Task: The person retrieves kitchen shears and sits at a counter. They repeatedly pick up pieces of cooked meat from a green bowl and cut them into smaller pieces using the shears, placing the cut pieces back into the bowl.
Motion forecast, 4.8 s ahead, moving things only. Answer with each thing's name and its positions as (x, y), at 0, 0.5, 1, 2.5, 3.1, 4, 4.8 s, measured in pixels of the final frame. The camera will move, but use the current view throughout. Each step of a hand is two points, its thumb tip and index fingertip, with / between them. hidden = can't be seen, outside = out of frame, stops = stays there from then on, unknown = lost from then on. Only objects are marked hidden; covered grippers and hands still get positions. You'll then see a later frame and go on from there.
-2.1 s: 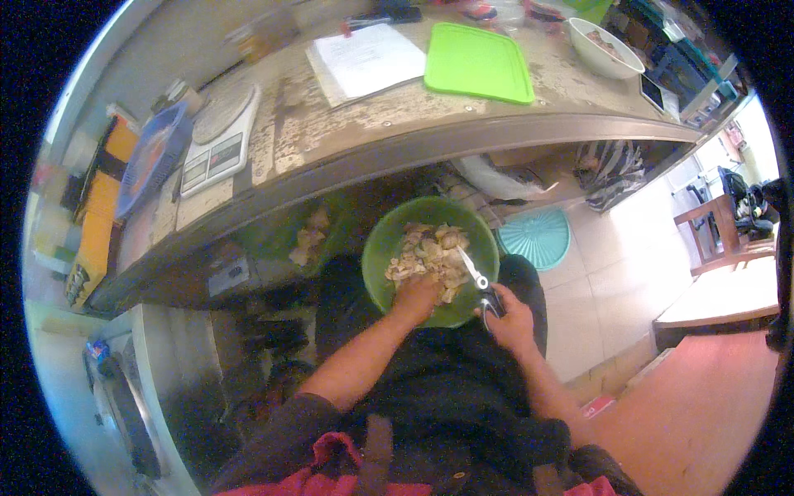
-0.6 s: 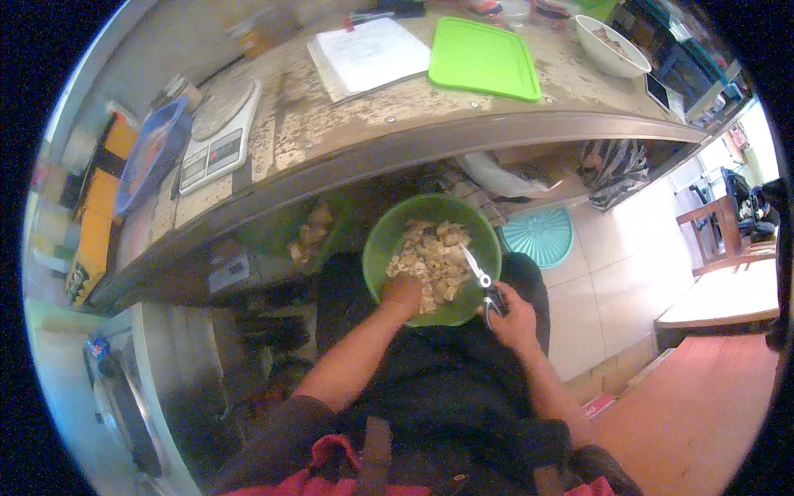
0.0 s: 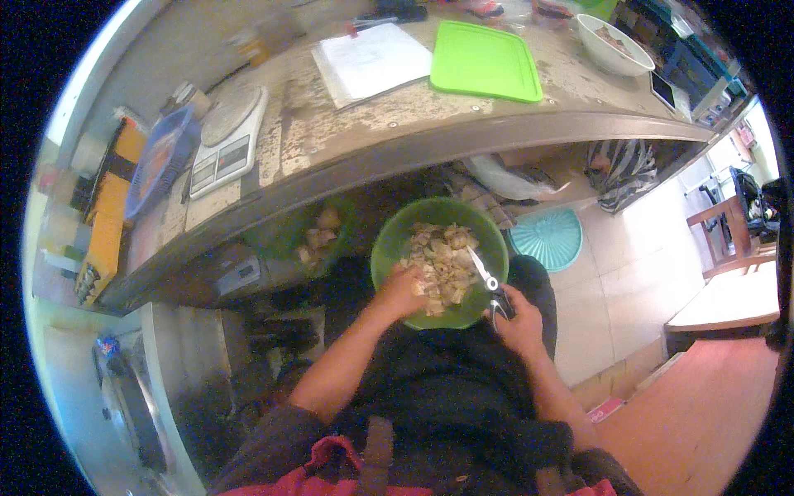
cooked meat chunk: (414, 280) (313, 225) hidden hidden hidden hidden hidden
handful of cooked meat chunks: hidden hidden hidden hidden (415, 257) (434, 261) (454, 262)
left hand: (423, 302)/(421, 277) (315, 221)/(305, 212) (450, 258)/(456, 238) (453, 285)/(453, 266) (401, 249)/(417, 246) (431, 272)/(437, 251) (450, 269)/(456, 258)

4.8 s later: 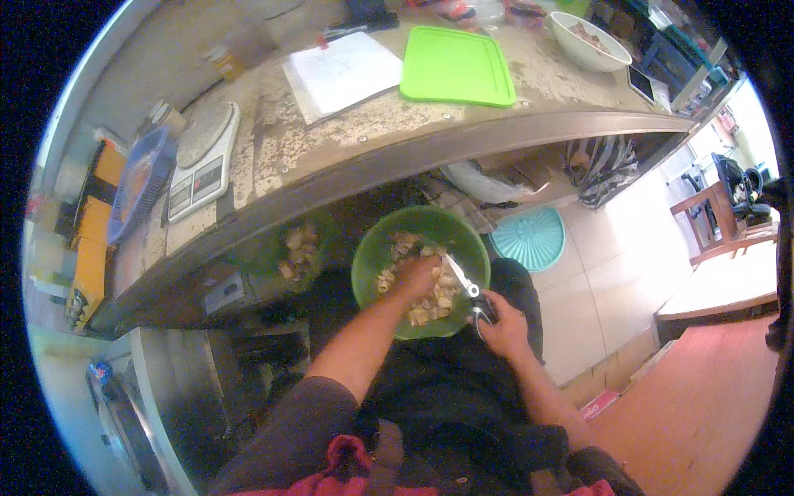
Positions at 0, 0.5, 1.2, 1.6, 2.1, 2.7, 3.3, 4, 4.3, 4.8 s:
handful of cooked meat chunks: (437, 269) (421, 263) (307, 238) hidden hidden hidden hidden hidden hidden hidden
handful of cooked meat chunks: hidden hidden hidden hidden hidden hidden (414, 275) (305, 239) hidden hidden
left hand: (433, 276)/(438, 264) (420, 268)/(419, 256) (301, 236)/(314, 230) (385, 261)/(385, 245) (456, 293)/(459, 282) (455, 295)/(456, 283) (413, 274)/(419, 268) (306, 236)/(308, 232) (356, 249)/(355, 236) (407, 295)/(408, 288)

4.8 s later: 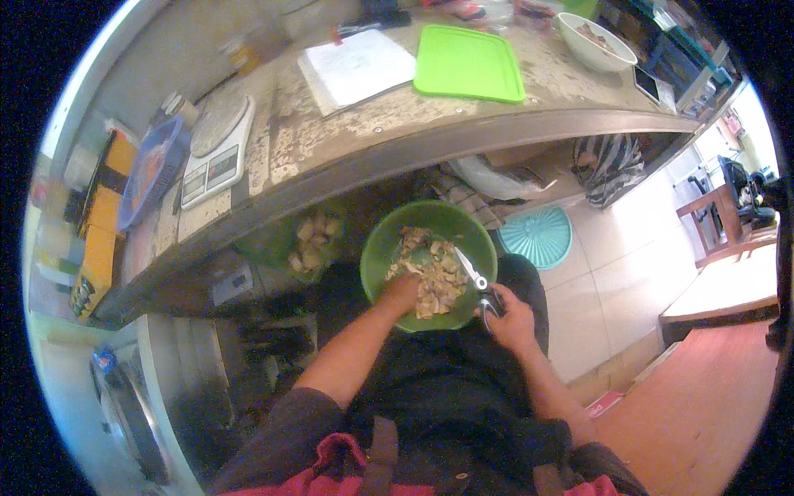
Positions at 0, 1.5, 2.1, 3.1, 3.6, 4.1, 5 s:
left hand: (415, 290)/(417, 282) (410, 294)/(410, 291) (362, 258)/(372, 249) (413, 285)/(421, 276) (349, 255)/(342, 240) (384, 255)/(389, 244) (412, 269)/(408, 256)

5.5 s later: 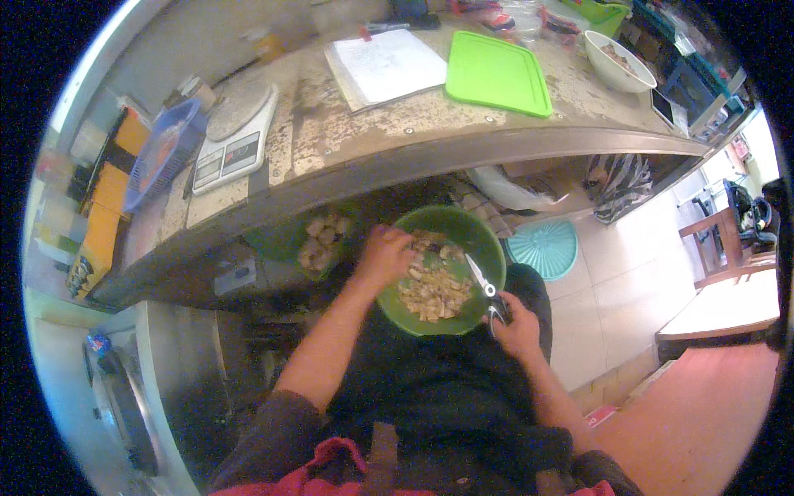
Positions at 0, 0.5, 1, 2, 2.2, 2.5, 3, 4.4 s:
left hand: (408, 253)/(409, 237) (435, 282)/(440, 276) (425, 292)/(430, 282) (418, 250)/(424, 242) (416, 251)/(428, 242) (427, 253)/(438, 239) (625, 32)/(615, 29) (426, 286)/(428, 280)

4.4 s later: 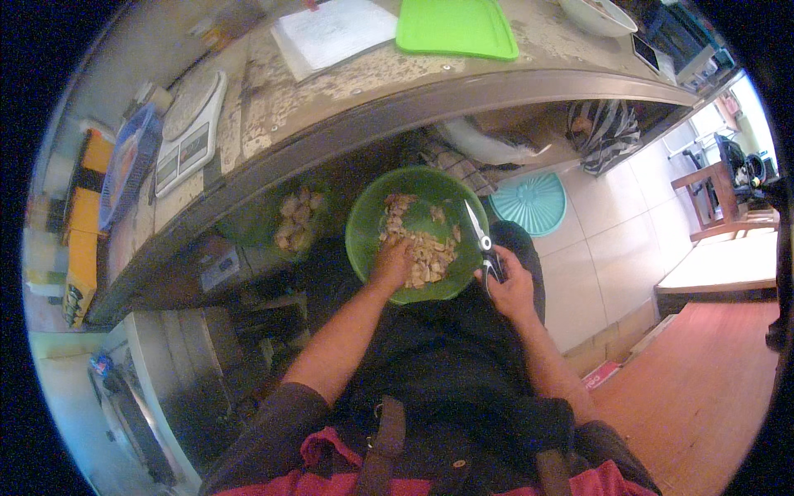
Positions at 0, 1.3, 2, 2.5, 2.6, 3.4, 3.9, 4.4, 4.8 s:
cooked meat chunk with skin: (397, 206) (397, 206) (397, 206) (380, 214) (376, 216) (339, 236) (297, 233) hidden hidden
left hand: (410, 253)/(412, 246) (402, 251)/(398, 231) (404, 275)/(407, 269) (405, 227)/(410, 216) (405, 232)/(408, 226) (327, 230)/(341, 218) (291, 229)/(296, 220) (319, 220)/(315, 208) (397, 252)/(397, 252)

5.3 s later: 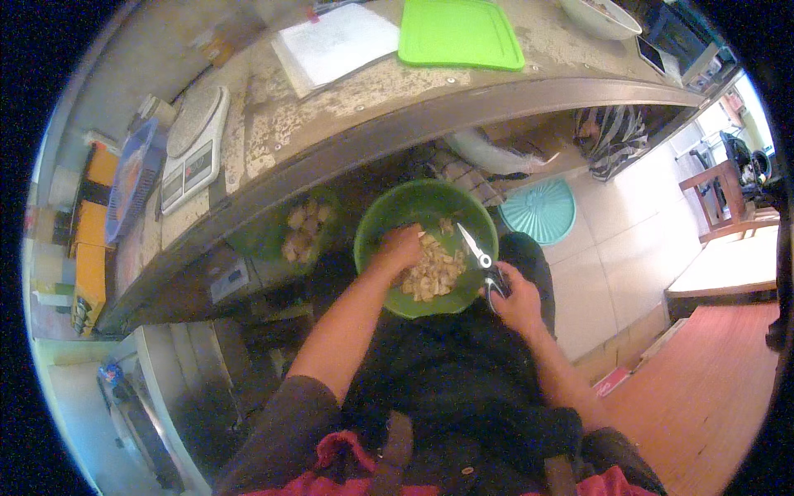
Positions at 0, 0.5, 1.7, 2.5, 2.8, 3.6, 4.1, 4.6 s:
black-handled kitchen shears: (485, 260) (485, 262) (505, 251) (483, 199) (498, 206) (495, 215) (483, 225) (491, 274)
round green plastic bowl: (427, 248) (427, 248) (427, 248) (430, 250) (436, 253) (431, 260) stops
left hand: (418, 244)/(419, 232) (437, 261)/(432, 244) (425, 277)/(427, 261) (400, 239)/(392, 225) (397, 236)/(392, 221) (386, 251)/(384, 235) (454, 254)/(455, 251) (452, 256)/(452, 251)
right hand: (487, 290)/(498, 263) (488, 290)/(498, 264) (494, 279)/(513, 252) (483, 215)/(484, 186) (490, 228)/(492, 202) (494, 244)/(499, 220) (491, 255)/(497, 222) (502, 294)/(479, 276)

